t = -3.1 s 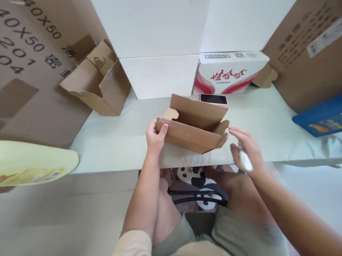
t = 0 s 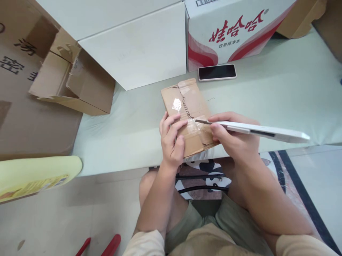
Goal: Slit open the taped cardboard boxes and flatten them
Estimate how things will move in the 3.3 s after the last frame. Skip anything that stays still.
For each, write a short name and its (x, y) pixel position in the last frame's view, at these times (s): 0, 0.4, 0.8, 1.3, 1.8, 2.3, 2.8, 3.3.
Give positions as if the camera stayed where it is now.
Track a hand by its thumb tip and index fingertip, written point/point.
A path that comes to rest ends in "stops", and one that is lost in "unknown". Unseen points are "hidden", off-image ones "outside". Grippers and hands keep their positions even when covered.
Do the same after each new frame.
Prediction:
white utility knife: (256, 131) (244, 132) (245, 137) (245, 145) (250, 139) (243, 137) (250, 133) (255, 131)
left hand: (182, 136)/(188, 123) (183, 136)/(189, 124) (179, 135)/(186, 126) (176, 133)/(183, 125) (177, 134)/(184, 127) (177, 133)/(184, 127) (177, 133)/(185, 127) (190, 144)/(188, 125)
right hand: (211, 122)/(207, 123) (206, 121)/(202, 123) (208, 127)/(204, 132) (208, 131)/(203, 136) (210, 131)/(208, 137) (206, 131)/(202, 136) (209, 132)/(207, 137) (223, 122)/(219, 122)

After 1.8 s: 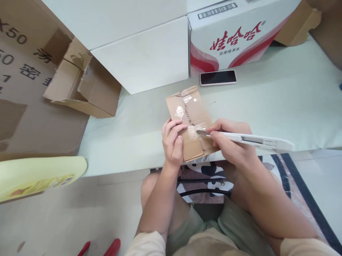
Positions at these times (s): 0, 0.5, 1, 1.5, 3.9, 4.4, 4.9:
white utility knife: (250, 140) (243, 138) (250, 135) (254, 133) (260, 123) stops
small brown cardboard box: (191, 123) (191, 123) (191, 123) (196, 121) (205, 158) (216, 171) (205, 159)
left hand: (180, 135)/(187, 129) (181, 135)/(187, 129) (180, 134)/(187, 129) (192, 144)/(190, 127) (173, 130)/(182, 134) (173, 160)/(185, 147) (170, 141)/(171, 125)
right hand: (212, 133)/(209, 138) (208, 133)/(204, 137) (211, 134)/(209, 138) (224, 124)/(220, 125) (242, 115)/(250, 114) (242, 115)/(250, 115) (243, 114)/(253, 113)

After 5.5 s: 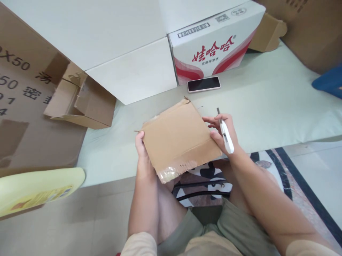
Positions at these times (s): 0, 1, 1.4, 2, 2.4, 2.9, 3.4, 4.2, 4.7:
white utility knife: (226, 134) (222, 133) (218, 133) (228, 139) (230, 139) (213, 149) (205, 146) (200, 152) (216, 141)
small brown cardboard box: (181, 141) (179, 133) (179, 133) (176, 133) (176, 128) (179, 124) (179, 122) (180, 120) (179, 124)
right hand: (209, 131)/(215, 121) (207, 128)/(213, 118) (203, 134)/(210, 119) (208, 130)/(216, 124) (214, 128)/(224, 125) (200, 137)/(204, 137) (194, 139)/(200, 134) (186, 150)/(195, 142) (203, 133)/(209, 130)

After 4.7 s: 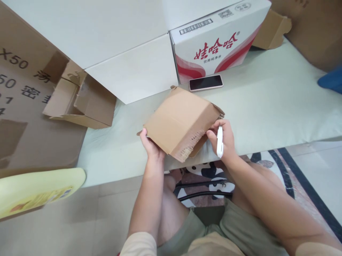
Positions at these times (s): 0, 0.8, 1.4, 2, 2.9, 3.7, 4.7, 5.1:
white utility knife: (220, 141) (237, 129) (227, 128) (222, 133) (220, 138) (233, 134) stops
small brown cardboard box: (182, 123) (182, 129) (187, 142) (186, 143) (177, 132) (194, 119) (193, 120) (193, 116)
right hand: (206, 133)/(212, 130) (225, 121)/(232, 119) (215, 123)/(223, 119) (207, 129)/(212, 123) (205, 137)/(213, 125) (222, 118)/(220, 111) (220, 119)/(217, 112) (219, 118)/(216, 118)

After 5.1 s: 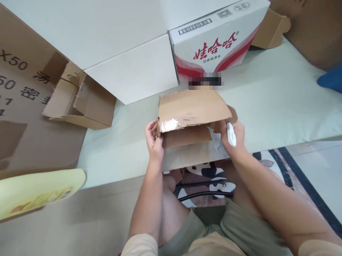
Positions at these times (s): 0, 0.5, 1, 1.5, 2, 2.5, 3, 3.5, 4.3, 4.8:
white utility knife: (231, 134) (230, 135) (229, 141) (229, 126) (229, 128) (238, 131) (245, 134) outside outside outside
small brown cardboard box: (192, 116) (189, 115) (168, 115) (171, 123) (175, 117) (185, 116) (195, 114) (304, 100) outside outside
left hand: (162, 133)/(154, 123) (161, 128)/(153, 117) (148, 124)/(149, 126) (137, 127)/(147, 123) (140, 124)/(148, 119) (153, 122)/(155, 120) (148, 124)/(157, 122) (147, 125)/(154, 124) (160, 118)/(164, 119) (170, 115)/(172, 119)
right hand: (219, 118)/(216, 118) (216, 121)/(214, 122) (210, 133)/(213, 128) (213, 122)/(221, 114) (216, 121)/(226, 118) (213, 123)/(213, 124) (219, 123)/(221, 128) (314, 135)/(332, 141) outside outside

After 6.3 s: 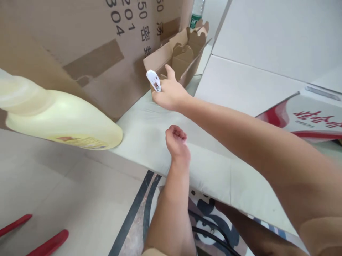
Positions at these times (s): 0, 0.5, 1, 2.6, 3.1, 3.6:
white utility knife: (154, 81) hidden hidden outside outside outside
small brown cardboard box: (172, 65) (211, 113) (253, 164) (238, 158) (262, 182) (275, 202)
left hand: (172, 127)/(177, 132) (158, 126)/(165, 124) (262, 144)/(252, 134) (254, 168)/(244, 157) (303, 190)/(287, 180) (304, 207)/(309, 204)

